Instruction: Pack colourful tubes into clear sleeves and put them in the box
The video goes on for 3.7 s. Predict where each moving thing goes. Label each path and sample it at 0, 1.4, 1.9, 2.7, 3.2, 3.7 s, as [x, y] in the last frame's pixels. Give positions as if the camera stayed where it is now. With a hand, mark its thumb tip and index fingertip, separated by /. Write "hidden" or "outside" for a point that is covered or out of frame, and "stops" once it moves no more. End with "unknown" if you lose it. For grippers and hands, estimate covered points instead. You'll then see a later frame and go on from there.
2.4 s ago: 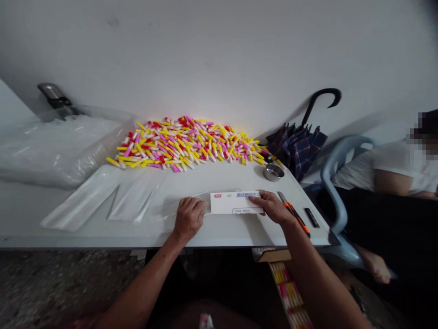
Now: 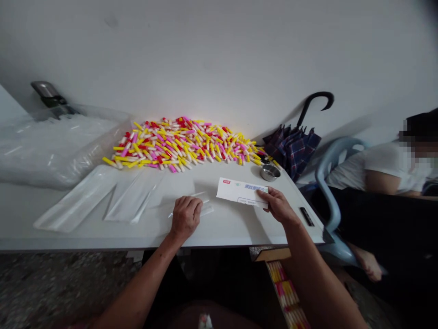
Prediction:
white printed card: [242, 193] [236, 204] [217, 206] [211, 205] stops
right hand: [258, 191]/[259, 196] [249, 199]/[253, 205] [229, 199]/[232, 204] [223, 187]/[226, 189] [242, 161]/[243, 161] [257, 181]/[254, 181]

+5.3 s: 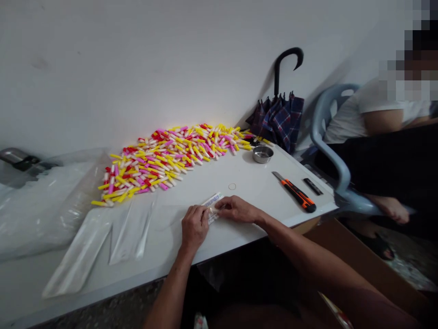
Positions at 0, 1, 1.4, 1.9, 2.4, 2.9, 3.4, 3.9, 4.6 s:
pink and white tube: hidden hidden hidden [229, 201] [212, 210] hidden hidden hidden hidden
pink and white tube: hidden hidden hidden hidden hidden hidden [233, 150] [233, 158] [212, 205]

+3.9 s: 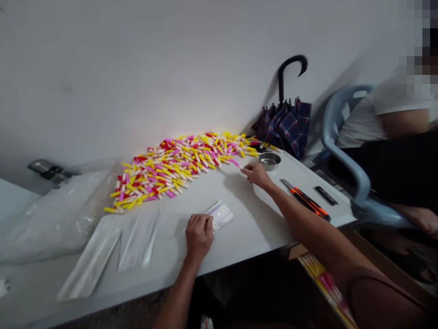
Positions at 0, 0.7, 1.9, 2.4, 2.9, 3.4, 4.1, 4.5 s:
clear plastic sleeve: [199, 229] [198, 234] [199, 232] [197, 233] [196, 235] stops
pink and white tube: [238, 166] [217, 215] [215, 221] [217, 220] [214, 225] [214, 224] [210, 226] [209, 228]
right hand: [243, 172]/[243, 175] [224, 218]/[222, 220] [221, 222]/[215, 211] [226, 219]/[219, 215] [224, 223]/[221, 227] [223, 224]/[218, 226] [222, 222]/[220, 223] [224, 229]/[221, 234]

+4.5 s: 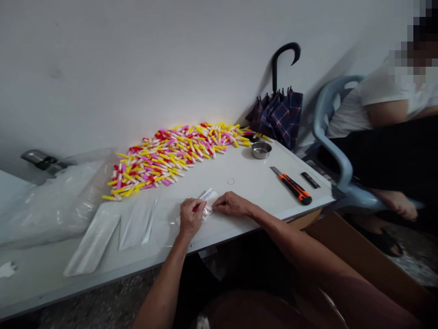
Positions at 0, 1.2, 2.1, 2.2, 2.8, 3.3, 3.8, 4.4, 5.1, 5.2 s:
yellow and white tube: hidden [214, 157] [230, 168] [230, 168] [215, 199] [207, 206] [205, 209] [204, 209] [203, 210] [201, 211]
left hand: [205, 201]/[205, 206] [202, 203]/[202, 208] [202, 204]/[202, 208] [202, 203]/[202, 208] [201, 203]/[202, 206] [200, 203]/[202, 206] [203, 203]/[203, 207] [201, 204]/[201, 208] [197, 206]/[198, 209] [196, 206]/[197, 209]
right hand: [216, 210]/[214, 214] [210, 161]/[211, 158] [225, 170]/[227, 166] [229, 172]/[229, 170] [222, 201]/[221, 202] [213, 204]/[210, 203] [211, 210]/[207, 203] [213, 210]/[208, 207] [214, 208]/[210, 204] [215, 200]/[214, 194]

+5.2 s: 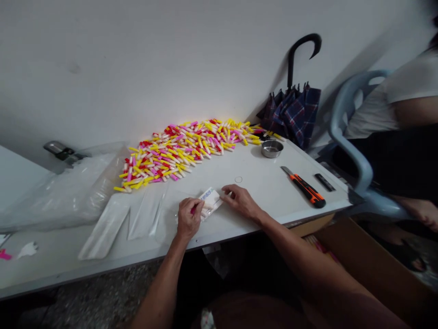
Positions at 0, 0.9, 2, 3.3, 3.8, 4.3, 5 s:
yellow and white tube: hidden hidden hidden [209, 155] [220, 170] [207, 202] [202, 207]
right hand: [222, 197]/[221, 192] [220, 197]/[225, 200] [216, 213]/[210, 196] [207, 157]/[210, 154] [225, 173]/[227, 175] [215, 203]/[217, 206] [211, 208]/[211, 208]

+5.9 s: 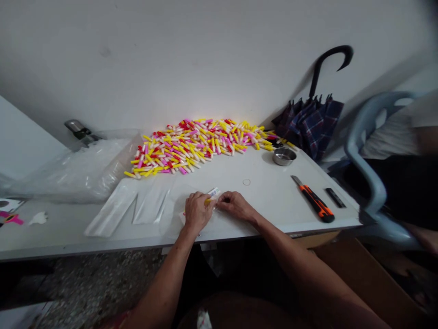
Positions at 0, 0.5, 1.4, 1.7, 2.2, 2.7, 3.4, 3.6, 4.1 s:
left hand: [214, 200]/[212, 199] [213, 197]/[212, 201] [213, 198]/[213, 202] [212, 196]/[213, 200] [213, 196]/[213, 201] [213, 196]/[213, 201] [209, 192]/[209, 195] stops
right hand: [219, 203]/[218, 205] [220, 206]/[219, 206] [221, 204]/[220, 206] [218, 206]/[217, 206] [220, 202]/[220, 204] [219, 209]/[212, 195] [214, 204]/[210, 186] [215, 205]/[209, 187] [229, 152]/[229, 149]

